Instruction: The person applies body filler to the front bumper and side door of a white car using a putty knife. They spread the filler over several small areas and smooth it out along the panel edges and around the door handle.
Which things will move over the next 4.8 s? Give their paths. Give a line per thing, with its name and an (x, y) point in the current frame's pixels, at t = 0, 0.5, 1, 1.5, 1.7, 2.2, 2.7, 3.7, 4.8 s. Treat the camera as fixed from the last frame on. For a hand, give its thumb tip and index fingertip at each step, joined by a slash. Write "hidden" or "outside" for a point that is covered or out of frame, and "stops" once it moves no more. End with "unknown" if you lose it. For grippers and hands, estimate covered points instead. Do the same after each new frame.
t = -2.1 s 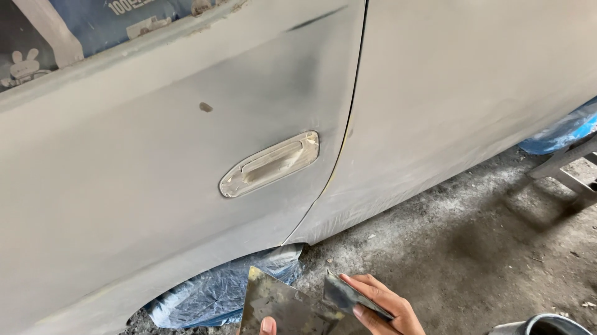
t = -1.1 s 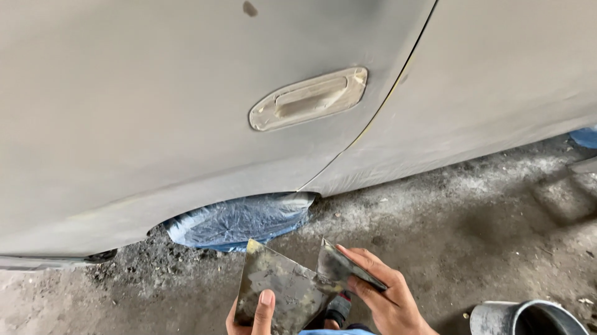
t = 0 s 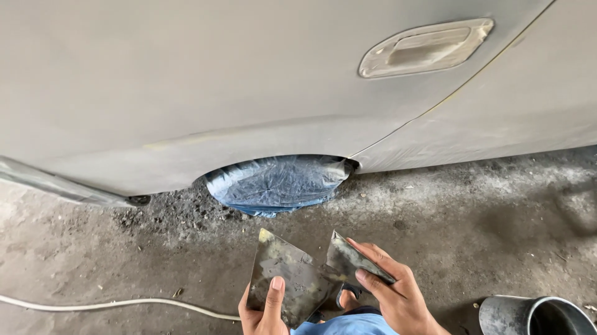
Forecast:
large metal putty plate smeared with filler: (287, 276) (284, 288) (287, 300) (276, 330) outside outside (208, 334) (59, 305) hidden
small metal putty scraper: (353, 260) (349, 269) (350, 277) (336, 300) (326, 309) (301, 328) (262, 289) (91, 285) (4, 205)
left hand: (276, 283)/(261, 277) (273, 295)/(256, 287) (274, 306)/(271, 294) outside/(258, 324) outside outside outside/(195, 326) (38, 308)/(51, 292) unknown
right hand: (358, 277)/(345, 247) (356, 286)/(341, 256) (361, 291)/(345, 262) (350, 315)/(328, 286) (338, 322)/(315, 294) outside/(291, 311) (269, 298)/(255, 275) (84, 295)/(99, 263) outside/(14, 188)

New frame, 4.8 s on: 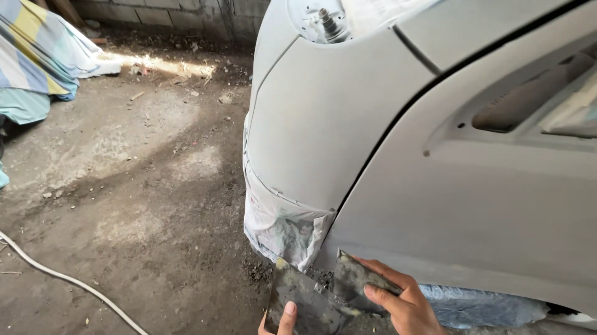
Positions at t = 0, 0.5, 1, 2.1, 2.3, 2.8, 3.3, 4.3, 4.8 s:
large metal putty plate smeared with filler: hidden hidden hidden (214, 221) (216, 220) (219, 192) (219, 153) (218, 143) (208, 124)
small metal putty scraper: (360, 281) (331, 241) (300, 226) (230, 198) (228, 188) (226, 144) (227, 112) (248, 115) (244, 114)
right hand: (368, 290)/(355, 263) (336, 250)/(330, 226) (301, 233)/(303, 213) (229, 203)/(232, 187) (228, 193)/(230, 177) (226, 149)/(226, 136) (226, 118)/(238, 104) (249, 125)/(282, 90) (246, 123)/(282, 88)

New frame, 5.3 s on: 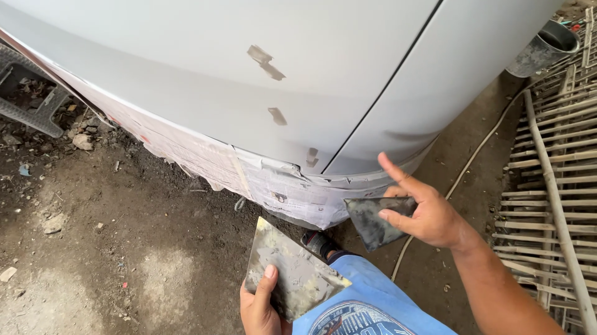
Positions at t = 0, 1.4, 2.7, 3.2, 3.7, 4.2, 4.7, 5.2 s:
large metal putty plate smeared with filler: (291, 271) (291, 252) (291, 256) (278, 253) (252, 237) (229, 187) (205, 173) (197, 178)
small metal putty scraper: (378, 219) (376, 200) (365, 200) (359, 197) (329, 228) (324, 238) (303, 221) (289, 177)
left hand: (269, 267)/(271, 251) (273, 251)/(276, 239) (272, 253)/(277, 241) (260, 251)/(266, 237) (233, 233)/(240, 224) (209, 182)/(221, 174) (192, 163)/(207, 164) (188, 167)/(203, 170)
right hand: (384, 217)/(382, 156) (352, 181)/(345, 127) (339, 178)/(327, 123) (334, 177)/(322, 125) (330, 214)/(327, 209) (342, 228)/(327, 206) (316, 228)/(326, 211) (287, 180)/(309, 169)

